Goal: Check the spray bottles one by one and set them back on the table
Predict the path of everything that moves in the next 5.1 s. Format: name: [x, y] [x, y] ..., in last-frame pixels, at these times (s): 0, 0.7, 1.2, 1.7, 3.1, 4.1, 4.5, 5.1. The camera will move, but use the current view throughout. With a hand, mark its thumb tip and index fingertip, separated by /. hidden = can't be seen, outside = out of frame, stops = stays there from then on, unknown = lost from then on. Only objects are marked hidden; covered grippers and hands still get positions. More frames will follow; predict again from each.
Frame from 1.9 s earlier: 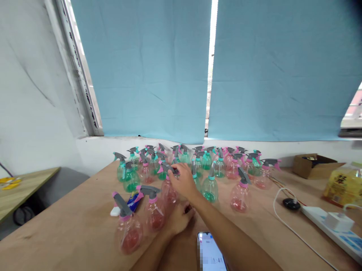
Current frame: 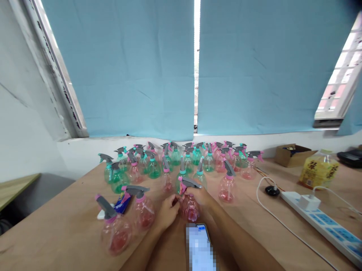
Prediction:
pink spray bottle with grey trigger head: [191, 203] [190, 204] [190, 203] [190, 202] [152, 194] stops
pale pink clear spray bottle: [167, 180] [167, 180] [167, 180] [167, 180] hidden [177, 175] [191, 199] [190, 202]
right hand: [186, 192]/[182, 192] [186, 193]/[180, 191] [185, 191]/[180, 190] [188, 186]/[186, 182] [148, 176]/[153, 176] [179, 154]/[180, 150] [188, 178]/[193, 170] [185, 192]/[178, 188]

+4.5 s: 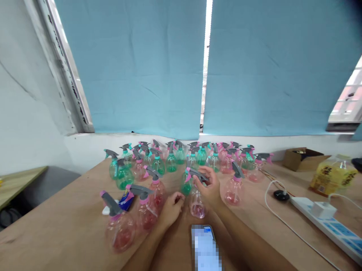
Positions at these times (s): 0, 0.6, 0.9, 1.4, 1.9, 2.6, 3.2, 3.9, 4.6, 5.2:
pale pink clear spray bottle: [197, 198] [197, 201] [199, 202] [199, 202] [198, 202] [199, 203] [196, 200] [187, 196] [169, 184] [168, 180]
left hand: [184, 198]/[185, 201] [185, 199]/[187, 201] [185, 199]/[187, 201] [185, 200]/[188, 202] [186, 200]/[188, 202] [187, 201]/[188, 202] [184, 197]/[183, 191] [177, 191]/[174, 192] [184, 199]/[187, 197] [184, 198]/[185, 201]
right hand: [195, 176]/[200, 168] [192, 190]/[184, 186] [195, 192]/[188, 190] [196, 192]/[188, 190] [196, 192]/[191, 192] [196, 193]/[188, 193] [193, 184]/[190, 179] [185, 179]/[179, 174] [166, 169]/[168, 169] [168, 166]/[171, 159]

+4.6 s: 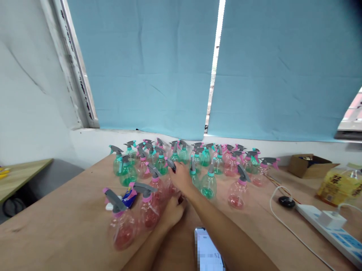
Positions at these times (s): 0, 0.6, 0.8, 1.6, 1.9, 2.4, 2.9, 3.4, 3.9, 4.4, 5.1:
green spray bottle with grey trigger head: [194, 178] [194, 178] [194, 178] [193, 190] [195, 192] [199, 198] [203, 202] [205, 203] [204, 203] [204, 202] [201, 198]
left hand: [187, 199]/[190, 197] [187, 198]/[188, 202] [187, 198]/[188, 201] [181, 197]/[182, 202] [181, 195]/[180, 200] [185, 199]/[184, 205] [185, 199]/[184, 205] [185, 200]/[186, 205] stops
right hand: [170, 168]/[172, 168] [173, 165]/[176, 159] [183, 153]/[184, 146] [190, 172]/[190, 175] [191, 177]/[188, 176] [195, 185]/[189, 180] [197, 189]/[191, 188] [201, 191]/[193, 190] [200, 191]/[193, 189] [201, 190]/[194, 187] [198, 188]/[197, 175]

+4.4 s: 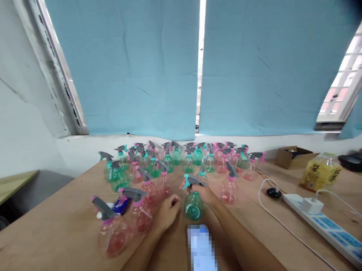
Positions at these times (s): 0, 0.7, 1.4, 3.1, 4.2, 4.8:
green spray bottle with grey trigger head: [193, 202] [191, 198] [184, 186] [183, 181] stops
light green clear spray bottle: [202, 178] [202, 178] [202, 178] [202, 188] [197, 204] [197, 204]
left hand: [179, 202]/[181, 205] [179, 201]/[180, 205] [183, 206]/[186, 207] [183, 200]/[185, 195] [184, 201]/[187, 198] [184, 201]/[188, 199]
right hand: [192, 190]/[184, 188] [189, 189]/[188, 175] [183, 189]/[185, 187] [203, 181]/[208, 168] [194, 193]/[186, 187] [193, 193]/[185, 187]

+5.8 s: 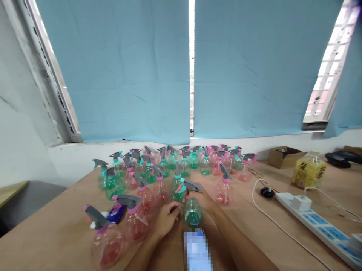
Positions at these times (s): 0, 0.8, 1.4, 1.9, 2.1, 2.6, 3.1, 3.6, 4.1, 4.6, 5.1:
light green clear spray bottle: [193, 208] [197, 192] [197, 185] stops
pink spray bottle with grey trigger head: [224, 189] [224, 189] [224, 189] [223, 190] [224, 190] [214, 199] [193, 206] stops
left hand: [182, 206]/[184, 211] [181, 206]/[182, 206] [181, 206]/[183, 207] [180, 206]/[183, 207] [180, 206]/[183, 207] [181, 206]/[183, 208] [179, 205]/[182, 208] [180, 205]/[182, 209] [180, 202]/[177, 216] [183, 207]/[178, 211] [182, 207]/[178, 212]
right hand: [189, 197]/[180, 191] [195, 187]/[199, 177] [198, 182]/[208, 170] [225, 173]/[237, 166] [222, 174]/[231, 164] [209, 188]/[206, 184] [187, 194]/[181, 190] [188, 195]/[183, 195] stops

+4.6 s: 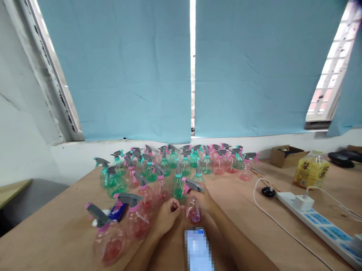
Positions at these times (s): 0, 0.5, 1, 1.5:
pink spray bottle with grey trigger head: [193, 205] [194, 205] [202, 204] [224, 189]
right hand: [189, 194]/[183, 192] [189, 193]/[184, 192] [196, 190]/[194, 192] [224, 174]/[222, 173]

